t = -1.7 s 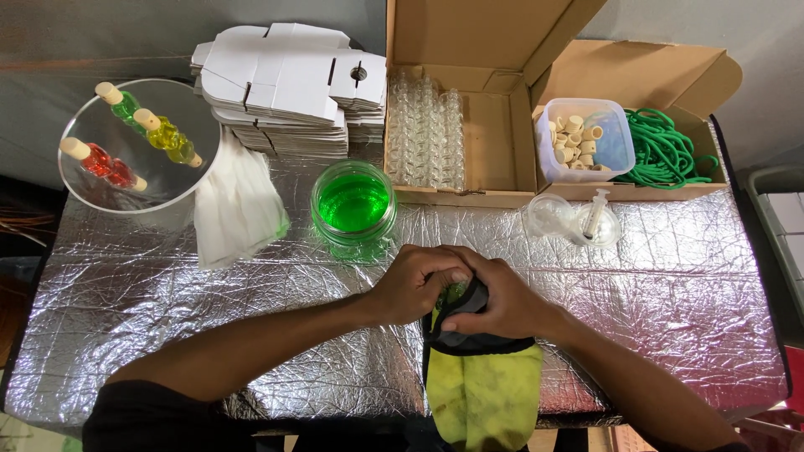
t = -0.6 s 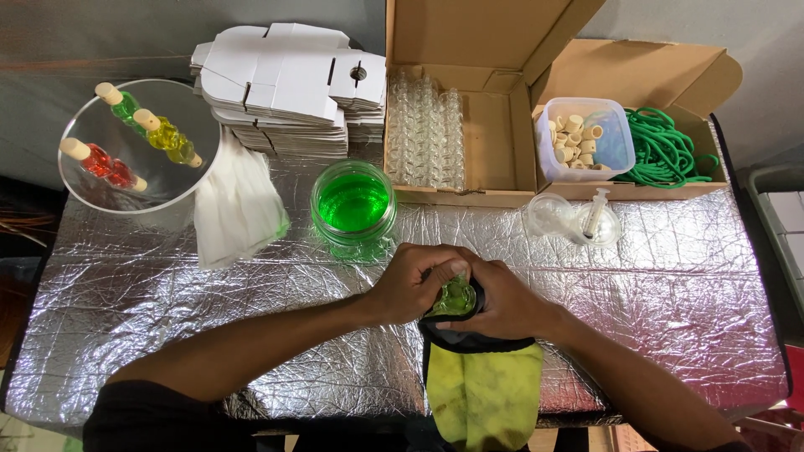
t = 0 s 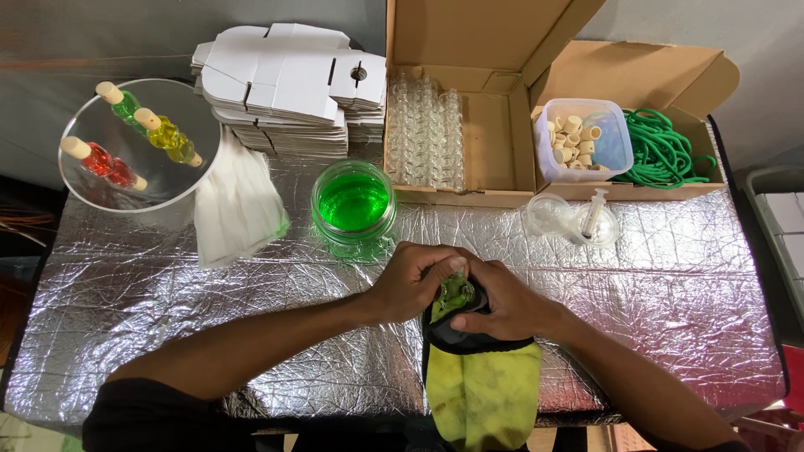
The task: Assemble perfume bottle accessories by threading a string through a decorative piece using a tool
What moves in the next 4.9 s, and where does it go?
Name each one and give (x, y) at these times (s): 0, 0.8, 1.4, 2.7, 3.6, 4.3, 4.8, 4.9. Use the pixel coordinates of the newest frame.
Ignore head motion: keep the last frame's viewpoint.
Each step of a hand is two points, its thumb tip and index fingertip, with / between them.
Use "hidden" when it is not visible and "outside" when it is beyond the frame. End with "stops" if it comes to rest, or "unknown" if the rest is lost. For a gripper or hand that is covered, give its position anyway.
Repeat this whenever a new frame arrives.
small glass bottle of green liquid: (452, 291) (451, 285) (457, 288) (446, 270) (446, 275) stops
left hand: (460, 249)/(460, 282) (466, 256)/(459, 285) (459, 248)/(453, 282) (444, 228)/(433, 289) (443, 240)/(422, 283) (446, 240)/(421, 282) (450, 243)/(424, 289) (445, 243)/(420, 284)
right hand: (447, 321)/(443, 278) (450, 313)/(448, 278) (447, 318)/(443, 268) (437, 290)/(428, 256) (455, 286)/(441, 273) (464, 287)/(445, 266) (460, 294)/(442, 272) (466, 288)/(444, 266)

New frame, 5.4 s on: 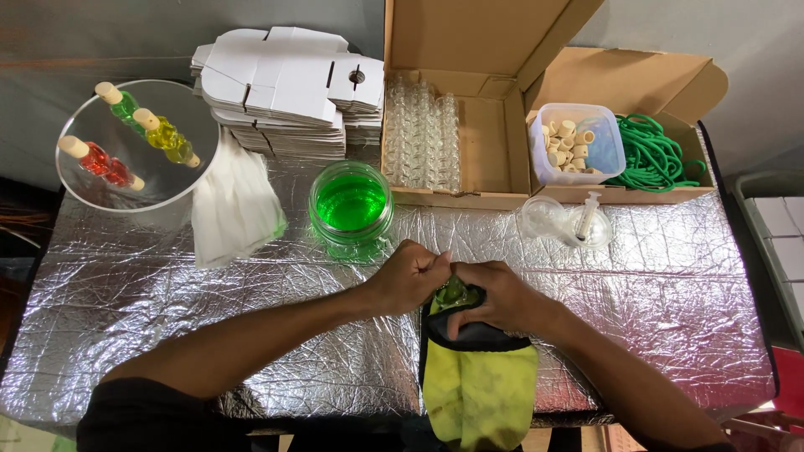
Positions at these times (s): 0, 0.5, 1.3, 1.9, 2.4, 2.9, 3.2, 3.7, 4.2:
yellow and black cloth: (479, 373) (479, 374) (483, 369) (483, 369) (485, 345) (482, 354) (485, 352) stops
small glass bottle of green liquid: (451, 290) (444, 288) (447, 283) (445, 272) (447, 266) (448, 261) (450, 260) (456, 264) (463, 248)
left hand: (452, 255)/(420, 291) (450, 246)/(418, 284) (448, 238)/(423, 285) (446, 233)/(422, 295) (438, 229)/(424, 285) (436, 233)/(420, 279) (438, 236)/(423, 282) (442, 234)/(429, 285) (446, 235)/(444, 265)
right hand: (445, 329)/(439, 289) (447, 312)/(436, 272) (446, 294)/(465, 301) (438, 298)/(458, 292) (506, 230)/(504, 239) (444, 276)/(469, 257) (442, 279)/(467, 253) (502, 228)/(499, 233) (479, 261)/(485, 252)

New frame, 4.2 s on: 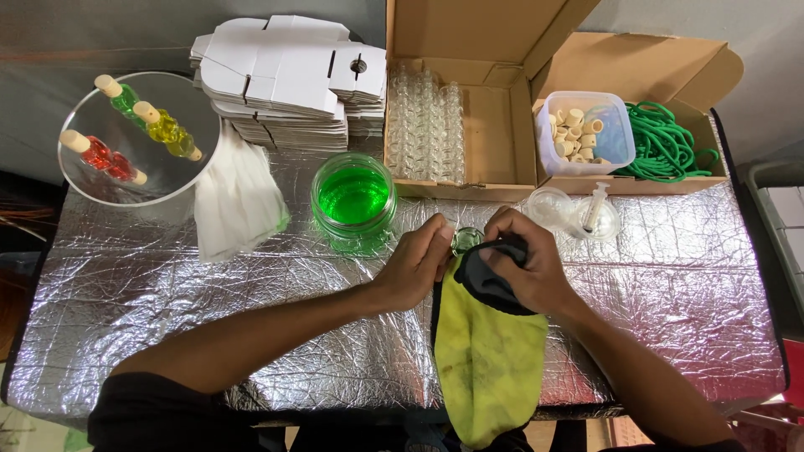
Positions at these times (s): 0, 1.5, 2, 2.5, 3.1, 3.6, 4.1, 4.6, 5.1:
yellow and black cloth: (490, 342) (487, 346) (488, 347) (489, 342) (466, 324) (483, 327) stops
small glass bottle of green liquid: (466, 241) (461, 243) (459, 243) (449, 243) (450, 239) (461, 244) (468, 250) (479, 233) (481, 228)
left hand: (448, 228)/(446, 258) (441, 229)/(442, 251) (432, 229)/(438, 249) (421, 230)/(432, 244) (422, 227)/(430, 241) (441, 229)/(442, 248) (455, 237)/(449, 254) (464, 241)/(455, 242) (454, 242)/(454, 241)
right hand: (482, 254)/(488, 245) (453, 273)/(469, 222) (457, 288)/(456, 225) (466, 275)/(456, 248) (470, 272)/(496, 288) (479, 259)/(495, 239) (457, 260)/(467, 235) (473, 241)/(486, 222) (471, 233)/(490, 217)

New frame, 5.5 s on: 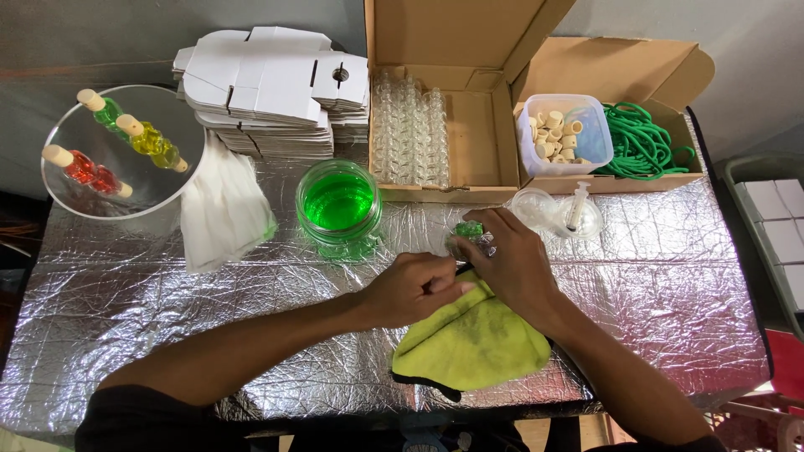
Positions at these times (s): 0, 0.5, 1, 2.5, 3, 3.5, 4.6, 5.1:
small wooden cap: hidden hidden hidden (611, 97) (444, 236) (443, 266) (442, 243) (439, 236)
green string: hidden hidden hidden hidden hidden hidden outside (667, 163)
left hand: (466, 282)/(437, 291) (454, 339)/(435, 332) (433, 320)/(443, 319) (455, 266)/(450, 257) (443, 242)/(462, 253) (460, 280)/(441, 277) (453, 252)/(461, 253) (441, 241)/(458, 232)
right hand: (456, 238)/(465, 217) (481, 219)/(493, 204) (598, 169)/(585, 155) (608, 107)/(621, 98) (453, 267)/(457, 232) (611, 147)/(606, 122) outside unknown

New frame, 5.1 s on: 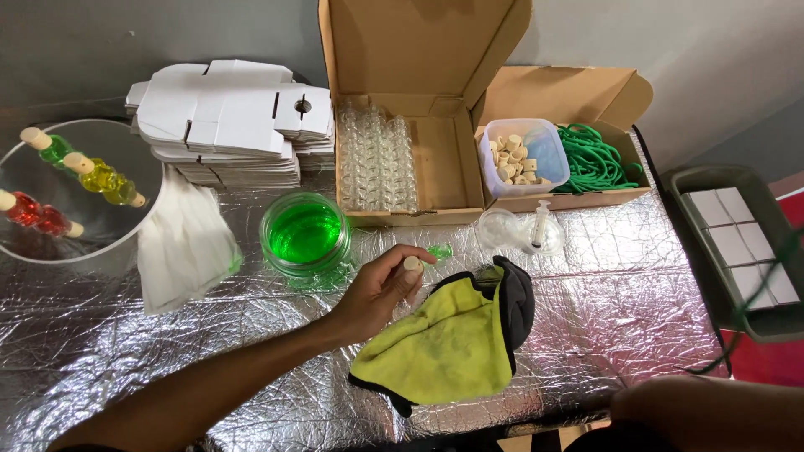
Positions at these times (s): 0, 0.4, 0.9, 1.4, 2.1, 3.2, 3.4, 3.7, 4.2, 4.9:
small wooden cap: (412, 265) (418, 270) (417, 262) (408, 263) (412, 266) (416, 272) (414, 283) (421, 267) stops
green string: (620, 188) (522, 274) (525, 267) (513, 260) (508, 258) (512, 260) stops
left hand: (414, 270)/(430, 260) (416, 275)/(424, 264) (414, 268)/(420, 254) (404, 262)/(416, 254) (412, 269)/(420, 262) (418, 268)/(420, 272) (415, 265)/(417, 277) (415, 271)/(426, 258) (417, 267)/(429, 257) (420, 274)/(434, 251)

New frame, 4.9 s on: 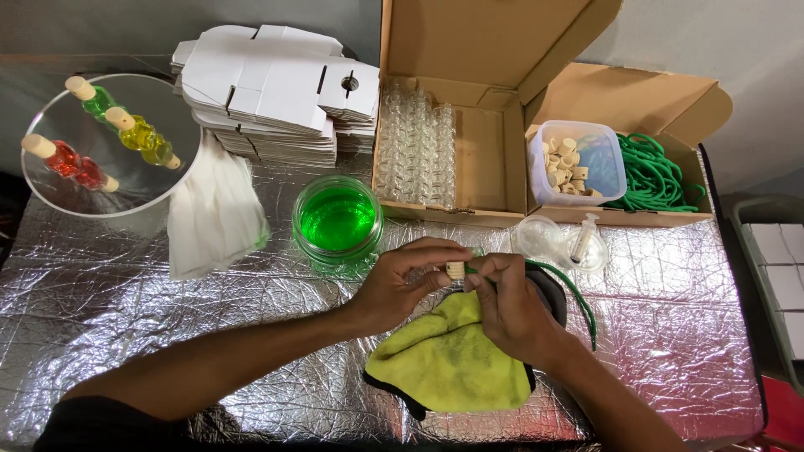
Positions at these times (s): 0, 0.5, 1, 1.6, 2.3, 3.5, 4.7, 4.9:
small wooden cap: (455, 269) (453, 264) (451, 275) (455, 279) (453, 275) (450, 276) (450, 291) (502, 306)
green string: (557, 272) (559, 273) (563, 276) (560, 273) (556, 270) (560, 275) (522, 273) (535, 286)
left hand: (453, 274)/(470, 252) (452, 272)/(462, 247) (463, 284)/(462, 263) (464, 291)/(459, 267) (453, 280)/(456, 262) (459, 286)/(454, 268) (458, 297)/(458, 280) (459, 303)/(456, 293)
right hand: (480, 279)/(482, 276) (476, 275)/(469, 273) (467, 274)/(458, 270) (467, 274)/(467, 274) (462, 271)/(458, 265) (489, 265)/(487, 268) (606, 259)/(576, 247) (637, 246)/(609, 241)

